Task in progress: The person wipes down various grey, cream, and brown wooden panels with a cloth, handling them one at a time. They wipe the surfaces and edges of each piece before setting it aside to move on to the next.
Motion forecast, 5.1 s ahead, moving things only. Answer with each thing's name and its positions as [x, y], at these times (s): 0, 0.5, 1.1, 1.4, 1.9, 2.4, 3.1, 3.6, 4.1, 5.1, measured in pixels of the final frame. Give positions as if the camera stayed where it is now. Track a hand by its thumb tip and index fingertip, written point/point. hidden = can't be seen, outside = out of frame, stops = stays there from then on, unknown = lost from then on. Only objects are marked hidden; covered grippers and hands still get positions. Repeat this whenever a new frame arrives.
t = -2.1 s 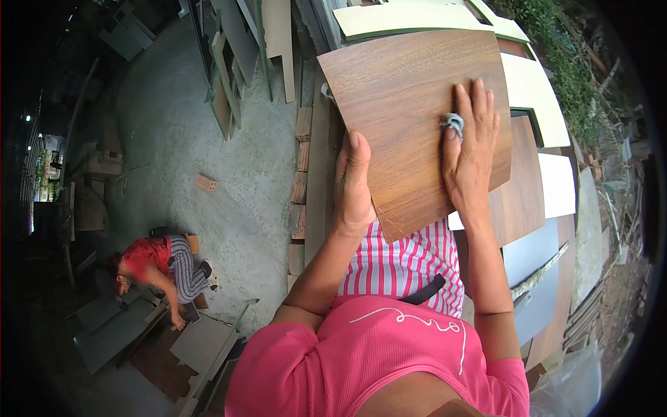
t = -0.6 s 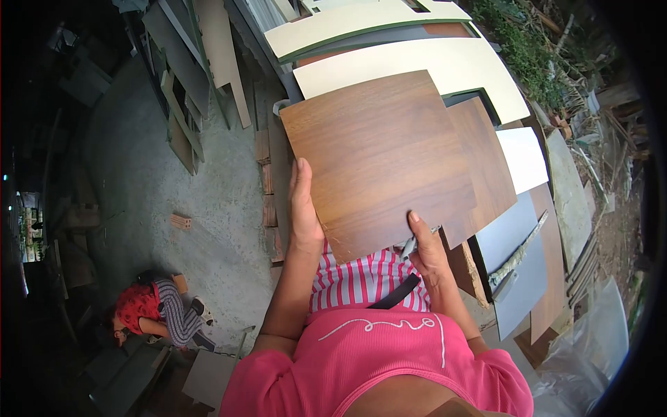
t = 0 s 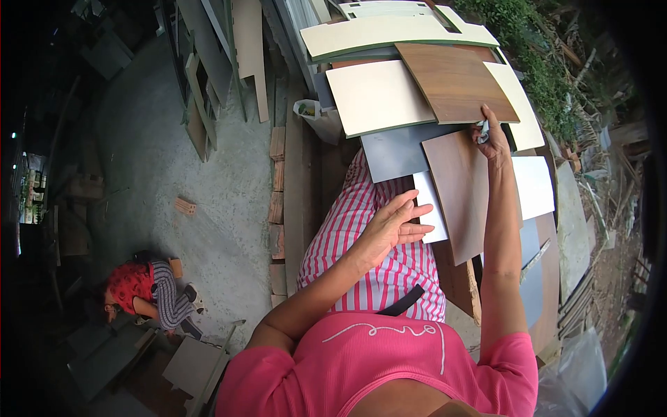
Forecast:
brown wood-grain panel: [465, 190] [465, 190] [467, 190] [472, 187] [478, 187] [482, 190] [473, 201] [472, 196] stops
small grey cloth: [482, 131] [522, 182] [515, 206] [432, 186] [433, 169] [450, 143] [480, 140] [514, 216] [464, 213] [475, 257]
left hand: [407, 200]/[415, 192] [413, 197]/[422, 195] [442, 204]/[442, 207] [425, 184]/[438, 194] [439, 198]/[445, 204] [450, 195]/[447, 205] [448, 211]/[443, 221] [448, 211]/[444, 221] [449, 211]/[445, 222] [452, 211]/[449, 223]
right hand: [484, 103]/[479, 110] [527, 163]/[519, 168] [508, 204]/[520, 195] [429, 188]/[437, 166] [433, 162]/[439, 158] [455, 148]/[457, 137] [483, 147]/[489, 131] [511, 224]/[522, 213] [462, 229]/[470, 205] [466, 275]/[479, 248]

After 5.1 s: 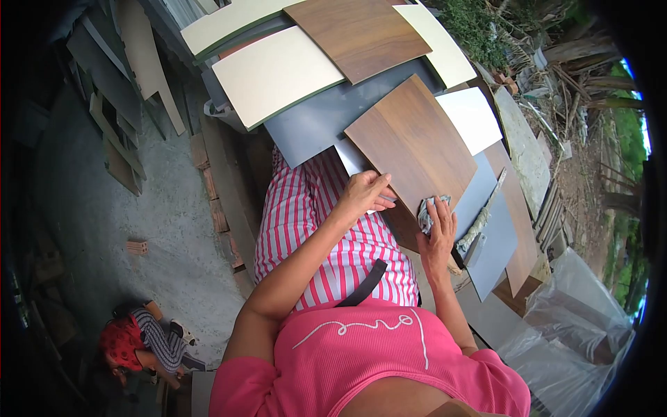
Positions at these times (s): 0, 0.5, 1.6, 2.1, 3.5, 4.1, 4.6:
brown wood-grain panel: [412, 148] [473, 159] [403, 167] [399, 166] [390, 150] stops
small grey cloth: [428, 213] [558, 204] [354, 118] [447, 147] [454, 144] [444, 161] [367, 199]
left hand: [388, 173]/[388, 186] [378, 124]/[360, 108] [352, 181]/[353, 167] [351, 177]/[354, 168] [335, 170]/[348, 163] [316, 169]/[352, 160] [321, 170]/[353, 162]
right hand: [425, 233]/[430, 203] [553, 203]/[554, 192] [367, 124]/[366, 103] [454, 157]/[454, 152] [450, 147]/[456, 144] [440, 169]/[448, 160] [372, 217]/[362, 193]

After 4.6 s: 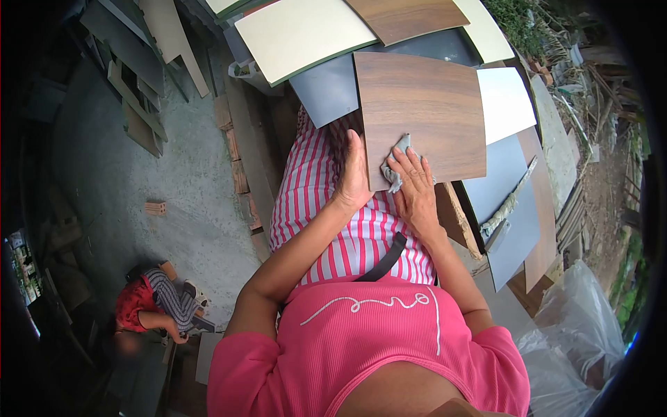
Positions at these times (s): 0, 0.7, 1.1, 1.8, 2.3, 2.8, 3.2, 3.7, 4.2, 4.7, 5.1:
small grey cloth: [395, 167] [485, 149] [469, 88] [367, 62] [350, 99] [400, 186] [472, 146] [390, 79] [473, 104] [441, 155] [407, 169]
left hand: [348, 131]/[384, 126] [383, 139]/[386, 132] [382, 139]/[384, 130] [362, 131]/[378, 129] [344, 131]/[370, 119] [341, 126]/[386, 126] unknown
right hand: [399, 187]/[391, 160] [480, 155]/[489, 142] [465, 97]/[475, 83] [360, 75]/[373, 50] [357, 115]/[349, 85] [405, 204]/[394, 175] [468, 154]/[477, 137] [389, 92]/[388, 66] [469, 111]/[478, 99] [434, 165]/[448, 143] [406, 192]/[401, 158]

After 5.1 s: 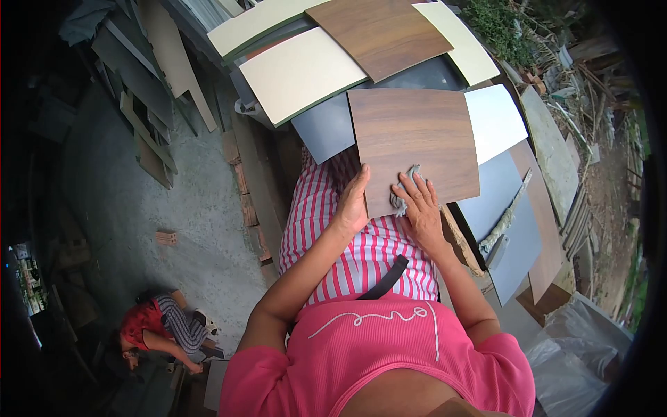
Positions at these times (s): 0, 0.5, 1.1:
brown wood-grain panel: [416, 148] [421, 155] [461, 191]
small grey cloth: [401, 195] [438, 192] [506, 215]
left hand: [364, 165]/[383, 162] [379, 175]/[399, 171] [397, 203]/[396, 146]
right hand: [403, 216]/[394, 186] [437, 206]/[433, 181] [497, 215]/[500, 203]

